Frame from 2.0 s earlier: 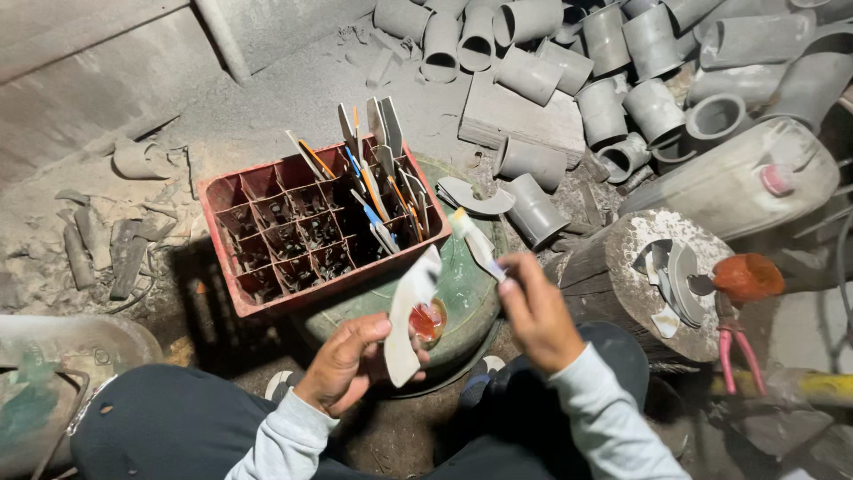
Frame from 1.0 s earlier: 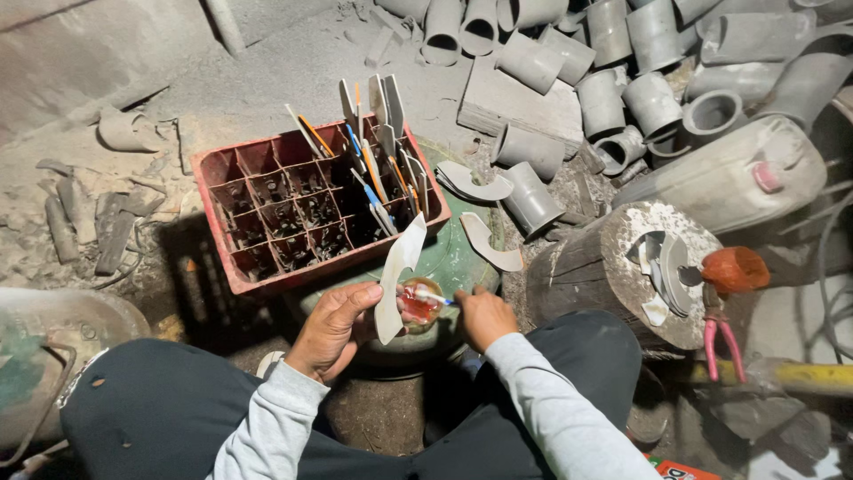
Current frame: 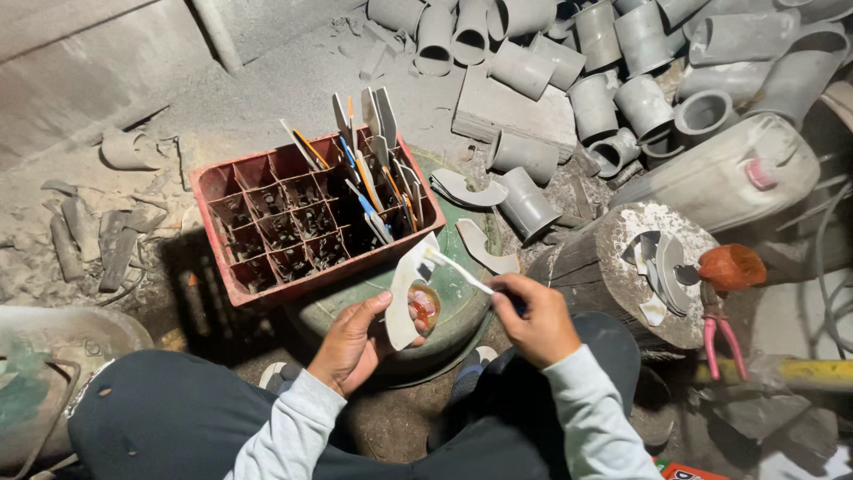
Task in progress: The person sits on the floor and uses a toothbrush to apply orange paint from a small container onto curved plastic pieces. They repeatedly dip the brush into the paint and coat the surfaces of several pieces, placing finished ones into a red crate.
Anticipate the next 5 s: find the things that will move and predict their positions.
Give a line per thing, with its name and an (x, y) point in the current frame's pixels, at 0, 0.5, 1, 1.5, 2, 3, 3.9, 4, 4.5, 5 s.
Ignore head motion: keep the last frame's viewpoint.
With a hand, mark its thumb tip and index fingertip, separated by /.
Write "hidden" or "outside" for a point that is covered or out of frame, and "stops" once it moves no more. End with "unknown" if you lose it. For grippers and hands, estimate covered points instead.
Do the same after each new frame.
white and blue toothbrush: (473, 280) (464, 283) (475, 275) (485, 293) (496, 267) (476, 291) (488, 287) (472, 296) (503, 250) (417, 196)
long white curved plastic piece: (403, 291) (403, 291) (407, 305) (401, 292) (403, 298) (398, 294) (425, 291) (429, 291) (411, 278) (377, 252)
left hand: (383, 294)/(410, 299) (382, 297)/(412, 302) (389, 307)/(414, 318) (377, 297)/(409, 302) (378, 302)/(408, 309) (374, 294)/(403, 299) (404, 294)/(432, 303) (408, 296)/(434, 304) (388, 301)/(418, 301) (367, 310)/(379, 281)
right hand: (497, 298)/(493, 286) (483, 299)/(477, 283) (487, 291)/(482, 277) (504, 304)/(495, 289) (517, 286)/(511, 271) (498, 302)/(491, 288) (502, 304)/(501, 290) (496, 308)/(494, 292) (510, 269)/(510, 256) (391, 244)/(393, 210)

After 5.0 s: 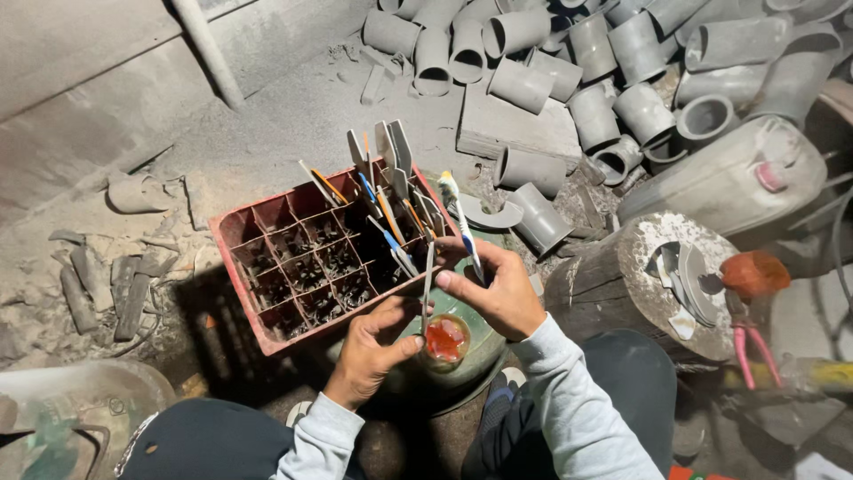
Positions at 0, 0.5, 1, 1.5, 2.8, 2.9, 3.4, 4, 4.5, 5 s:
white and blue toothbrush: (465, 229) (420, 206) (329, 75) (321, 135) (575, 199) (579, 198) (586, 194) (571, 206) (461, 337) (487, 350)
long white curved plastic piece: (428, 287) (404, 272) (331, 148) (338, 170) hidden hidden hidden hidden hidden hidden
hooked white curved plastic piece: hidden hidden hidden hidden (513, 281) (514, 281) (510, 267) (493, 255) (420, 315) (421, 312)
left hand: (421, 346)/(429, 315) (396, 327)/(403, 297) (304, 279)/(292, 251) (319, 275)/(314, 255) (501, 265)/(499, 262) (503, 267)/(501, 263) (493, 268)/(490, 269) (486, 279)/(481, 255) (408, 315)/(420, 312) (413, 313)/(421, 309)
right hand: (444, 279)/(440, 244) (401, 263)/(402, 237) (329, 127)/(324, 110) (340, 168)/(333, 152) (555, 221)/(557, 214) (557, 218)/(559, 211) (564, 212)/(565, 204) (581, 232)/(578, 225) (475, 351)/(475, 332) (505, 371)/(511, 350)

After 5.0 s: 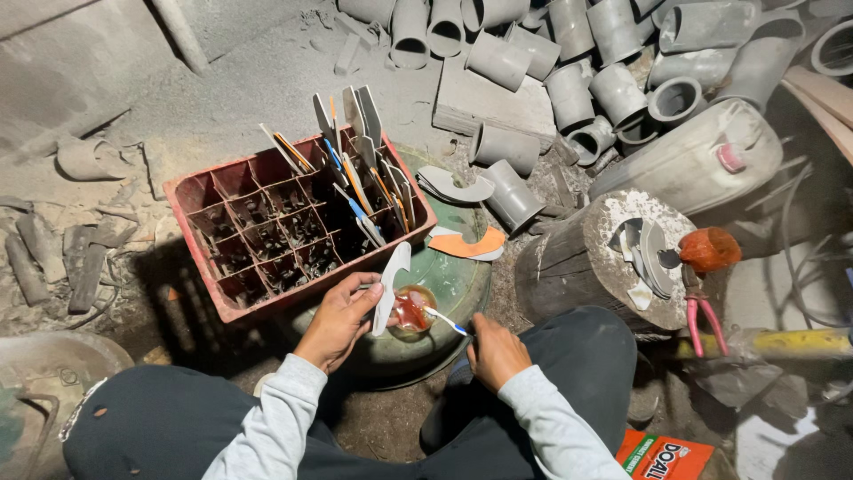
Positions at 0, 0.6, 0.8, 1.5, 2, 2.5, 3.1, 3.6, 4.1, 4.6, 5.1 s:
white and blue toothbrush: (453, 325) (466, 348) (473, 308) (460, 278) (481, 270) (471, 273) (426, 303) (453, 278) (431, 309) (493, 268) (489, 273)
hooked white curved plastic piece: (388, 287) (384, 280) (384, 283) (400, 285) (397, 279) (396, 280) (398, 280) (397, 282) (395, 277) (406, 285) (396, 275)
left hand: (377, 287)/(386, 284) (373, 282)/(383, 277) (369, 282)/(387, 279) (383, 289)/(403, 279) (378, 287)/(398, 277) (376, 287)/(396, 278) (378, 289)/(398, 275) (376, 289)/(396, 278) (372, 283)/(397, 276) (380, 293)/(403, 284) (375, 289)/(396, 272)
right hand: (470, 346)/(477, 325) (484, 358)/(486, 342) (493, 316)/(492, 313) (468, 298)/(469, 284) (487, 288)/(490, 275) (485, 298)/(487, 284) (442, 321)/(442, 305) (469, 301)/(471, 288) (450, 324)/(447, 308) (497, 288)/(499, 276) (492, 293)/(493, 284)

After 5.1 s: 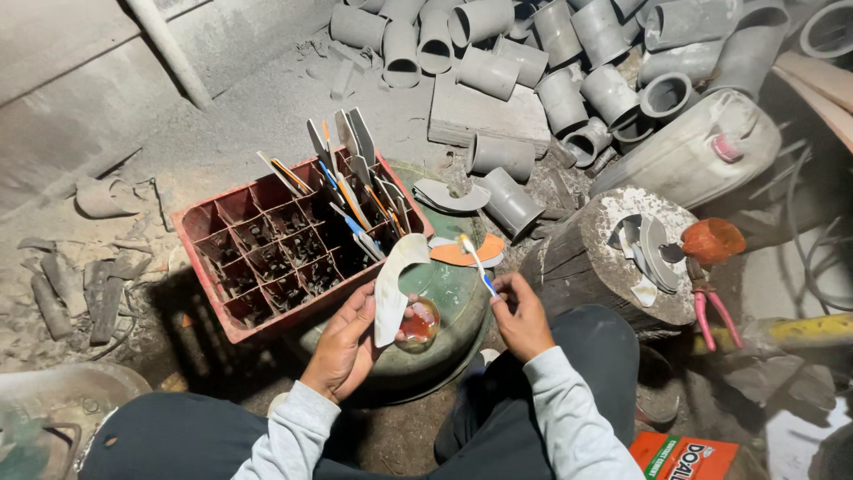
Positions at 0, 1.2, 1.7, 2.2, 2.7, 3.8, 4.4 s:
white and blue toothbrush: (484, 276) (456, 295) (441, 309) (465, 346) (458, 303) (446, 313) (457, 306)
hooked white curved plastic piece: (389, 284) (398, 300) (394, 300) (397, 298) (401, 308) stops
left hand: (369, 298)/(390, 281) (374, 339)/(376, 312) (372, 337)/(374, 310) (375, 337)/(377, 309) (375, 345)/(378, 325) stops
right hand: (488, 295)/(488, 287) (473, 309)/(472, 293) (458, 326)/(460, 308) (479, 354)/(482, 340) (474, 328)/(471, 308) (467, 331)/(461, 311) (479, 323)/(477, 307)

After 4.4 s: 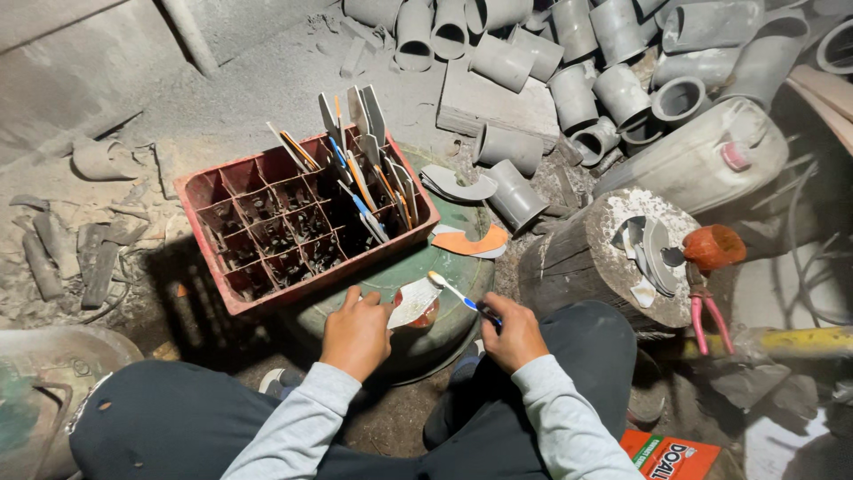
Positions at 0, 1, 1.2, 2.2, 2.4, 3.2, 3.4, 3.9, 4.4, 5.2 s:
white and blue toothbrush: (465, 300) (457, 303) (467, 293) (456, 312) (509, 273) (507, 252) (498, 260) (502, 252) (331, 84) (294, 114)
hooked white curved plastic piece: (414, 300) (416, 303) (415, 303) (406, 292) (411, 292) (346, 245) (274, 194) (304, 126) (301, 133) (284, 157)
left hand: (386, 336)/(386, 318) (386, 338)/(390, 318) (386, 336)/(392, 317) (385, 332)/(386, 308) (388, 333)/(390, 306) (308, 294)/(316, 254) (255, 245)/(247, 209) (328, 178)/(297, 155) (322, 192)/(304, 171) (222, 142)/(187, 125)
right hand: (487, 319)/(486, 302) (480, 316)/(475, 302) (481, 314)/(479, 301) (478, 323)/(477, 307) (517, 295)/(519, 285) (518, 279)/(518, 271) (513, 281)/(513, 273) (506, 271)/(506, 263) (307, 130)/(313, 105) (302, 160)/(289, 140)

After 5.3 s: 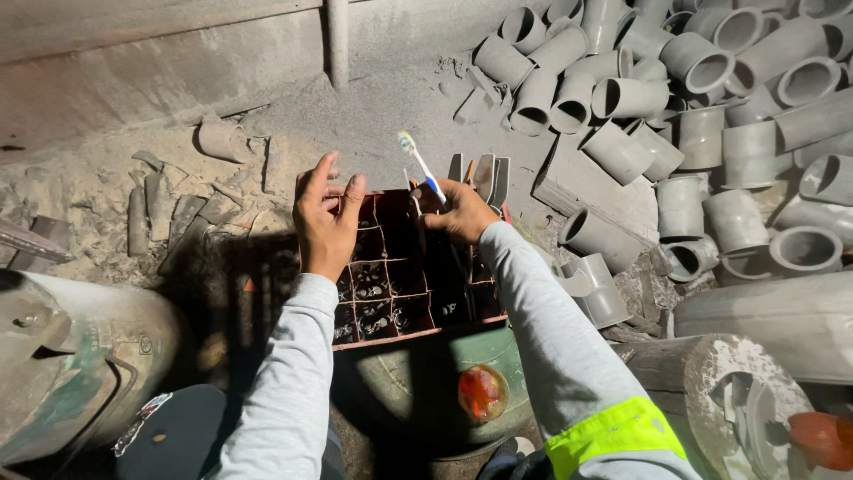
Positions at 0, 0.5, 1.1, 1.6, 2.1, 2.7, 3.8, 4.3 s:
white and blue toothbrush: (428, 176) (413, 189) (713, 361) (679, 403) (547, 403) (525, 410) (584, 405) (572, 404)
hooked white curved plastic piece: (416, 209) (414, 221) (476, 275) stops
orange curved plastic piece: hidden hidden (590, 368) (562, 400) (501, 355) (499, 370) (523, 397) (526, 414)
left hand: (363, 183)/(337, 154) (359, 175)/(332, 149) (550, 370)/(554, 365) (531, 396)/(530, 392) (480, 391)/(476, 358) (475, 403)/(477, 380) (500, 396)/(522, 400) (497, 416)/(522, 415)
right hand: (423, 223)/(415, 195) (417, 230)/(417, 193) (668, 365)/(660, 353) (659, 421)/(659, 410) (558, 423)/(566, 406) (539, 431)/(546, 409) (586, 425)/(589, 406) (578, 436)/(581, 414)

